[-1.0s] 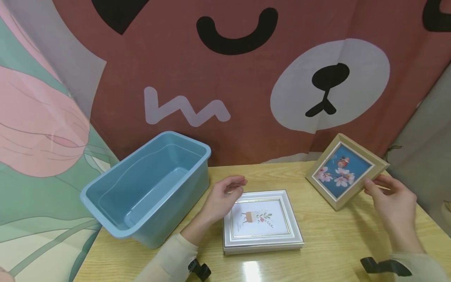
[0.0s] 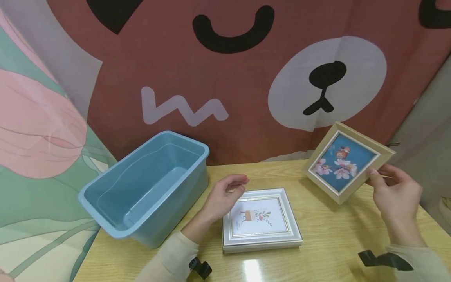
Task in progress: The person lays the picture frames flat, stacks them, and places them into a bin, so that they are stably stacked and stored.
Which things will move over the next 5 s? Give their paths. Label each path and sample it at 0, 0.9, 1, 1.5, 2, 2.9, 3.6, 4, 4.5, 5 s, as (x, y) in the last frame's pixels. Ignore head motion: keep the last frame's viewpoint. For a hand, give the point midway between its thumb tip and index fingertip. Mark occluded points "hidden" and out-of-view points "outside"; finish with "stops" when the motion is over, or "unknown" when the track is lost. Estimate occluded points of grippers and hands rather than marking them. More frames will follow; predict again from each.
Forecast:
wooden picture frame with blue blossom photo: (345, 161) (336, 157) (334, 157) (325, 155) (312, 155) (288, 158) (274, 163) (268, 165) stops
right hand: (374, 169) (372, 157) (370, 156) (360, 152) (347, 148) (320, 149) (304, 149) (297, 150) (292, 151) (292, 150)

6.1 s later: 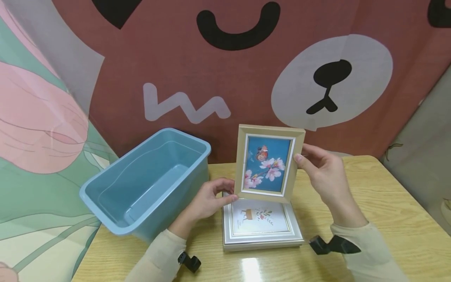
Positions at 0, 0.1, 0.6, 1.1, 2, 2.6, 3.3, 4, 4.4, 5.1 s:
wooden picture frame with blue blossom photo: (268, 163) (267, 163) (266, 166) (264, 169) (260, 177) (259, 183) (259, 190) (260, 196) (260, 200) (260, 207)
left hand: (239, 193) (238, 192) (231, 191) (225, 189) (216, 182) (214, 179) (218, 181) (220, 182) (222, 184) (223, 189)
right hand: (297, 149) (299, 148) (303, 147) (306, 150) (306, 172) (306, 188) (306, 204) (304, 218) (304, 224) (302, 230)

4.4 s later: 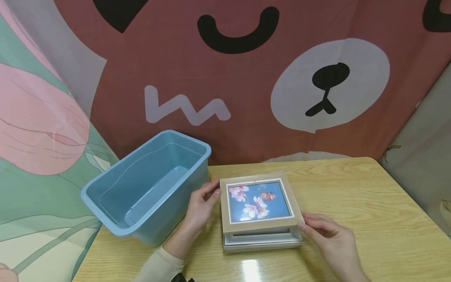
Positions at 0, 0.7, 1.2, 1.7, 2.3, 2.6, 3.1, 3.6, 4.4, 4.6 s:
wooden picture frame with blue blossom photo: (259, 201) (259, 208) stops
left hand: (221, 185) (223, 190) (224, 194) (224, 194) (215, 198) (220, 203) (223, 205) (224, 206) (224, 203) (224, 201)
right hand: (303, 225) (302, 231) (301, 233) (300, 233) (304, 194) (299, 192) (296, 200) stops

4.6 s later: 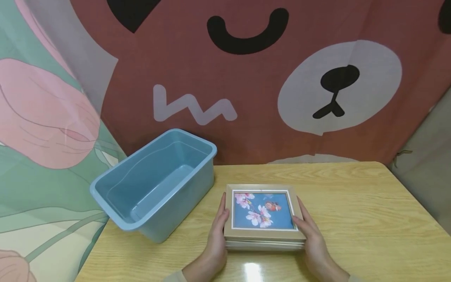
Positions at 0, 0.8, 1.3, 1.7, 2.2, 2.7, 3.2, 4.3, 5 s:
wooden picture frame with blue blossom photo: (262, 210) (260, 198) (259, 192) (259, 188) (256, 183) (251, 172) (245, 161) (225, 138) (211, 133)
stack of white picture frames: (264, 245) (262, 235) (260, 230) (260, 226) (257, 222) (253, 213) (249, 202) (230, 177) (217, 171)
left hand: (228, 201) (222, 188) (221, 184) (220, 180) (221, 179) (216, 171) (210, 162) (183, 134) (169, 129)
right hand: (298, 205) (297, 193) (296, 187) (297, 180) (292, 176) (288, 165) (280, 152) (260, 123) (247, 117)

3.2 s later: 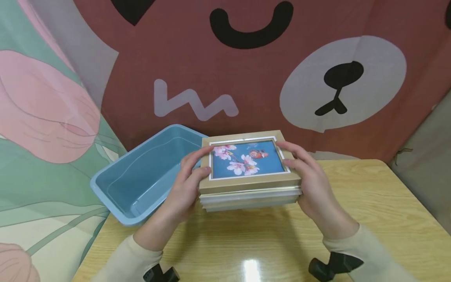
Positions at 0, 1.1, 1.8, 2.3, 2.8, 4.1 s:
wooden picture frame with blue blossom photo: (247, 158) (227, 134) (213, 129) (208, 126) (208, 120) (172, 124)
stack of white picture frames: (251, 199) (232, 174) (219, 168) (214, 164) (216, 159) (182, 160)
left hand: (212, 158) (185, 130) (171, 125) (164, 122) (162, 117) (124, 125)
right hand: (282, 149) (263, 120) (250, 114) (245, 109) (246, 99) (208, 102)

